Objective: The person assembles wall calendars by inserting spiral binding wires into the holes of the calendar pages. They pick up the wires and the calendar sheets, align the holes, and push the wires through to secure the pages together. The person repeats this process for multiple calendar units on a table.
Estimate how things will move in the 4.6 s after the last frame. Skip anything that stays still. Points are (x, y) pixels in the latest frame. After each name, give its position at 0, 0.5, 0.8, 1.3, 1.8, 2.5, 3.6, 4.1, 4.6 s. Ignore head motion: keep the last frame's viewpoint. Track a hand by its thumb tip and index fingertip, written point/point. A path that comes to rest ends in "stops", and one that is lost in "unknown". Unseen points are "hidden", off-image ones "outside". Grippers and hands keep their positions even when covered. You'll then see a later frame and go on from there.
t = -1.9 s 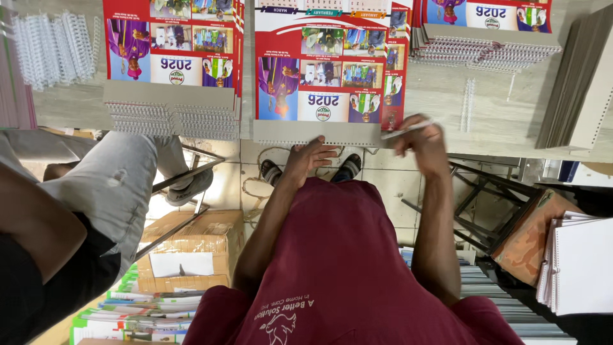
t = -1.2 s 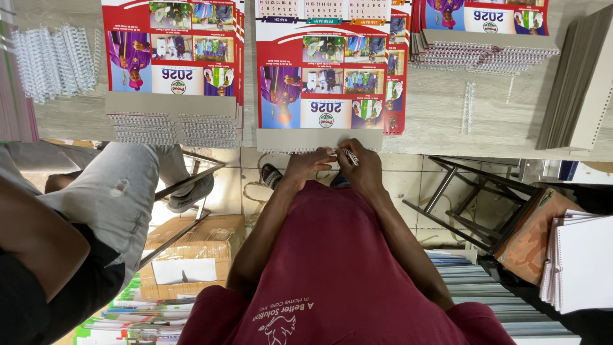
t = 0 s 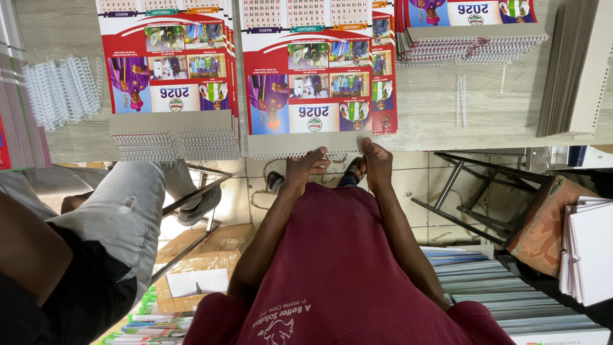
red 2026 calendar with grey header: (308, 67) (333, 57) outside outside outside outside outside stops
red 2026 calendar pages: hidden hidden (332, 46) (332, 46) (332, 46) (332, 46) (326, 56) (326, 56) (320, 51)
white binding wire: (343, 153) (368, 150) (517, 78) hidden hidden hidden hidden hidden hidden
left hand: (327, 149)/(325, 154) (290, 150)/(286, 160) (416, 63)/(401, 77) (451, 26)/(439, 39) (458, 27)/(443, 41) (450, 28)/(431, 64) (385, 89)/(371, 80) (382, 87)/(373, 82) (368, 86)/(367, 86)
right hand: (366, 139)/(359, 157) (360, 140)/(364, 165) (523, 63)/(496, 94) (530, 16)/(522, 38) (541, 12)/(531, 32) (506, 48)/(495, 74) (371, 138)/(380, 144) (372, 136)/(383, 145) (400, 121)/(408, 137)

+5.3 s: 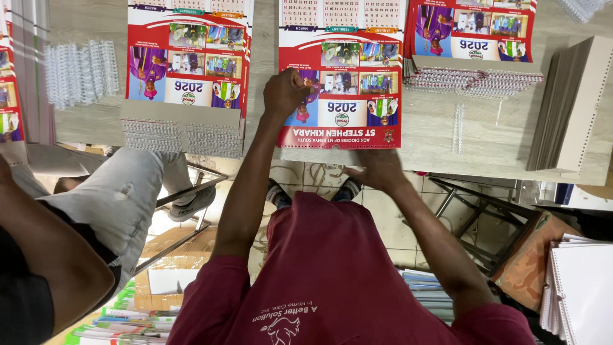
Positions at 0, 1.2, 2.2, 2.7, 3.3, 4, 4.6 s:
red 2026 calendar pages: (340, 65) (338, 72) (335, 79) (336, 77) (335, 80) stops
grey punched cardboard strip: (582, 103) (582, 103) (582, 103) (589, 97) (579, 105) (581, 104) (357, 141)
left hand: (312, 90)/(300, 87) (285, 148)/(289, 149) (277, 148)/(281, 152) (278, 152)/(282, 154) (281, 155)/(281, 156) stops
right hand: (343, 172)/(351, 142) (313, 173)/(320, 142) (384, 137)/(387, 136) (565, 122)/(586, 127) (563, 169)/(581, 158) (589, 162)/(601, 160) (385, 157)/(390, 130)

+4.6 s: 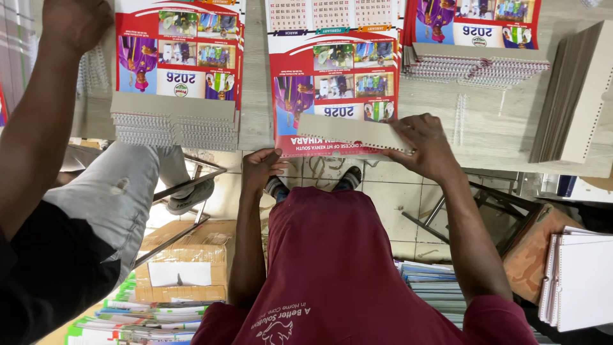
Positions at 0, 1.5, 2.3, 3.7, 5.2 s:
grey punched cardboard strip: (356, 133) (326, 143) (331, 143) (338, 146) (327, 140)
white binding wire: hidden hidden hidden (434, 118) (305, 154)
left hand: (281, 150)/(282, 151) (268, 149)/(278, 145) (276, 149)/(280, 147) (277, 151)/(279, 149) (287, 155)/(286, 147)
right hand: (385, 150)/(391, 122) (360, 160)/(361, 130) (448, 116)/(443, 116) (433, 133)/(445, 134) (301, 151)/(306, 161)

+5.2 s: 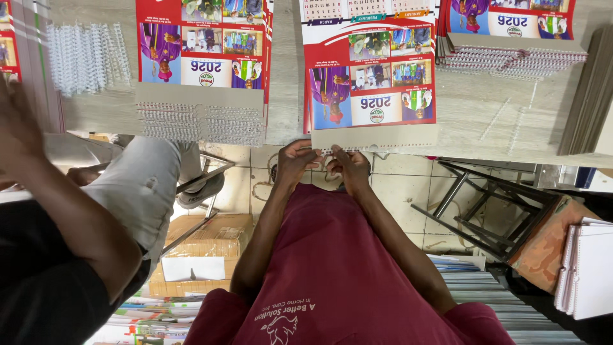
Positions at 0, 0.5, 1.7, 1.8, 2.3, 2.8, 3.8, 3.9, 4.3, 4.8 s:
red 2026 calendar pages: (371, 67) (367, 65) (350, 64) (352, 66) (348, 71) (349, 73) (353, 68) (349, 64) (351, 64) (359, 63)
grey punched cardboard strip: (374, 137) (369, 136) (345, 134) (348, 134) (345, 135) (345, 137) (351, 140) (348, 136) (348, 136) (355, 138)
white binding wire: (337, 150) (335, 149) (313, 144) (313, 145) (310, 144) (312, 146) (318, 151) (314, 147) (315, 147) (321, 148)
white binding wire: (493, 121) (493, 121) (413, 142) (419, 161) (381, 149) (377, 152) (384, 152) (382, 149) (381, 148) (390, 150)
left hand: (319, 152)/(317, 143) (319, 151)/(320, 152) (349, 139)/(351, 147) (351, 137)/(355, 148) (350, 138)/(352, 150) (351, 141)/(349, 150) (359, 150)/(363, 152) (352, 148)/(356, 150) (363, 149)/(360, 152) (334, 141)/(338, 148)
right hand: (334, 147)/(337, 157) (358, 138)/(362, 151) (413, 149)/(407, 141) (394, 152)/(390, 153) (367, 151)/(361, 146) (363, 147)/(358, 144) (395, 144)/(395, 155) (398, 141)/(395, 149) (399, 138)/(398, 150) (389, 138)/(378, 156)

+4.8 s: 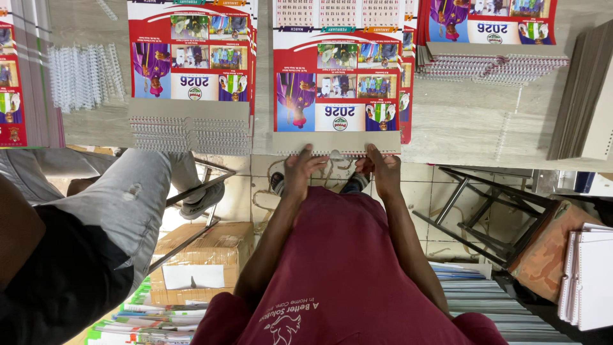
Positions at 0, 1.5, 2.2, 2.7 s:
red 2026 calendar pages: (337, 71) (496, 17) stops
red 2026 calendar pages: hidden (358, 58) (347, 63) (345, 64)
grey punched cardboard strip: (336, 144) (502, 48) stops
left hand: (314, 147)/(320, 154) (390, 88)/(390, 100) (400, 96)/(393, 85) (399, 91)/(389, 70)
right hand: (369, 144)/(360, 161) (435, 127)/(432, 144) (378, 136)/(385, 145) (382, 143)/(393, 152)

